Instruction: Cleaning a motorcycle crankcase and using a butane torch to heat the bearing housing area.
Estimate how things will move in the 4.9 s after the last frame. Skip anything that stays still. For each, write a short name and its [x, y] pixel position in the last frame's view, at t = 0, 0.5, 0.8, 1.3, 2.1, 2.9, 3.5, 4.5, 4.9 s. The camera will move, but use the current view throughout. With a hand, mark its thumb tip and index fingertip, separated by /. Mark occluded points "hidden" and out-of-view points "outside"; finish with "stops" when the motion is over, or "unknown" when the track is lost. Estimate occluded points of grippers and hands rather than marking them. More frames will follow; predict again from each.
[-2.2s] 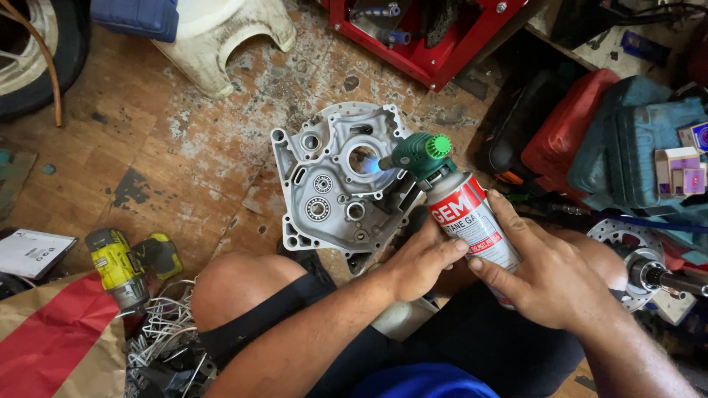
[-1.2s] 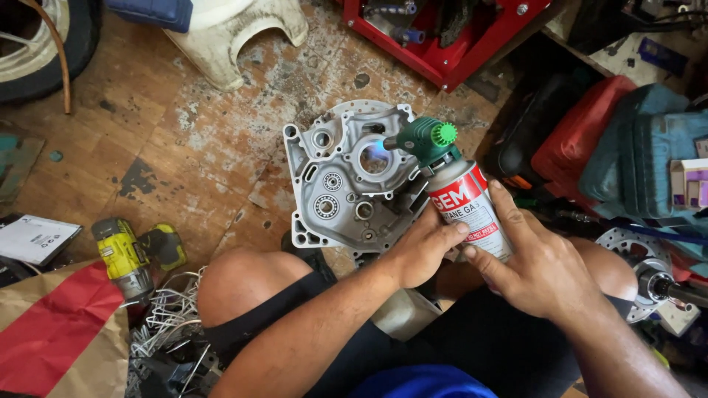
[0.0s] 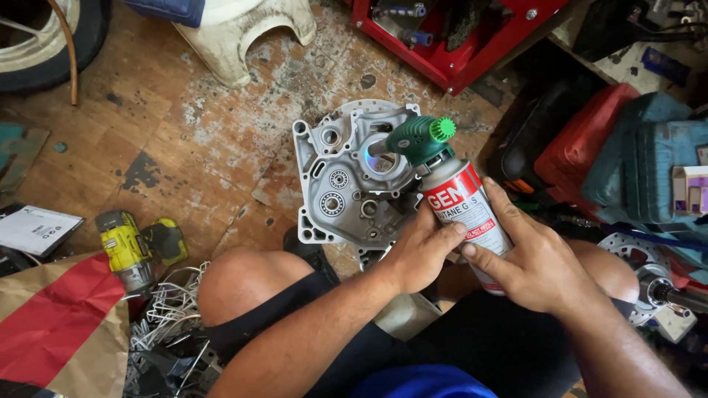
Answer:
butane gas can with green torch head: [455, 196] [460, 202] [465, 203] [470, 205] [473, 206] [464, 199] [460, 194] [455, 198] [460, 202]
left hand: [457, 231]/[457, 201] [461, 241]/[462, 213] [465, 245]/[466, 209] [469, 248]/[473, 216] [473, 246]/[482, 218] [464, 234]/[473, 208] [461, 227]/[468, 199] [457, 234]/[460, 203] [461, 242]/[465, 210]
right hand: [474, 255]/[493, 184] [483, 259]/[499, 188] [487, 259]/[503, 189] [493, 262]/[512, 195] [493, 266]/[519, 199] [478, 256]/[507, 185] [475, 252]/[503, 182] [476, 255]/[497, 186] [482, 258]/[500, 187]

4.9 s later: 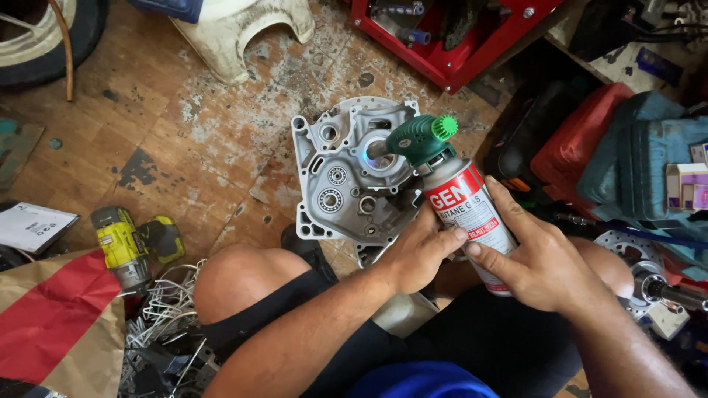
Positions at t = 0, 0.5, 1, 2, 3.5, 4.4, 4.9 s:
butane gas can with green torch head: [456, 197] [464, 201] [474, 206] [474, 206] [455, 189] [450, 188] [455, 192]
left hand: [457, 237]/[461, 205] [462, 244]/[467, 208] [470, 251]/[475, 218] [474, 247]/[484, 218] [455, 222]/[462, 193] [451, 224]/[451, 194] [454, 231]/[458, 203]
right hand: [477, 252]/[496, 182] [488, 256]/[504, 187] [495, 257]/[515, 191] [494, 262]/[522, 196] [469, 243]/[496, 175] [469, 242]/[491, 175] [476, 244]/[494, 179]

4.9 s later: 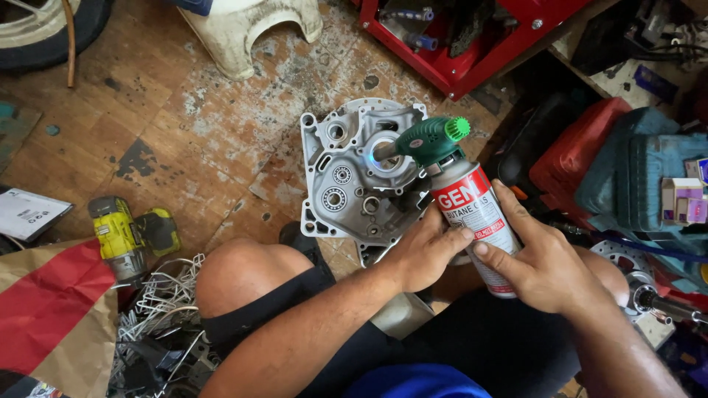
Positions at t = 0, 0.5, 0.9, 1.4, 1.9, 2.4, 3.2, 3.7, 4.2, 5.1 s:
butane gas can with green torch head: [464, 199] [470, 208] [480, 212] [482, 214] [482, 214] [478, 208] [464, 198] [458, 196] [457, 198] [467, 207]
left hand: [463, 237]/[466, 209] [469, 248]/[472, 219] [477, 253]/[481, 224] [481, 253]/[486, 225] [482, 250]/[492, 221] [477, 244]/[489, 222] [464, 229]/[474, 206] [460, 229]/[460, 200] [457, 233]/[455, 204] [467, 248]/[467, 216]
right hand: [483, 251]/[502, 187] [494, 259]/[510, 195] [503, 263]/[523, 200] [502, 265]/[525, 202] [500, 267]/[529, 206] [492, 264]/[522, 197] [476, 252]/[506, 185] [471, 250]/[499, 184] [473, 253]/[498, 186] [491, 261]/[507, 195]

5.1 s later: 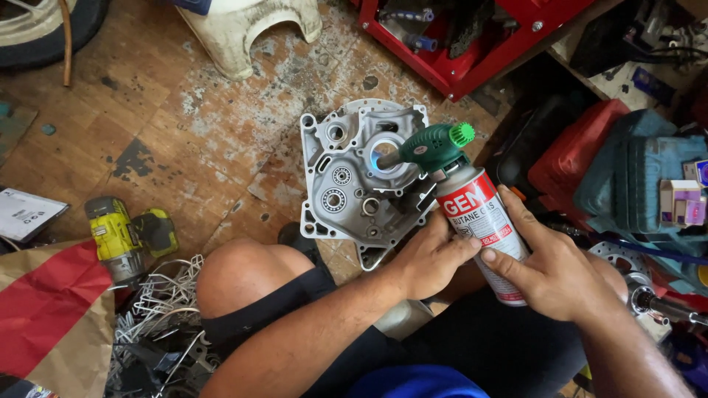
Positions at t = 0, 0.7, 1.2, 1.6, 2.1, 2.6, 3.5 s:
butane gas can with green torch head: [469, 205] [476, 212] [482, 214] [480, 211] [474, 203] [470, 200] [457, 195]
left hand: [470, 245]/[469, 214] [477, 254]/[479, 225] [481, 252]/[488, 223] [480, 247]/[489, 216] [474, 236]/[482, 211] [470, 232]/[483, 214] [459, 228]/[459, 202]
right hand: [492, 258]/[509, 193] [499, 261]/[521, 200] [499, 264]/[526, 202] [495, 263]/[524, 198] [487, 261]/[517, 194] [480, 255]/[514, 191] [471, 249]/[499, 186]

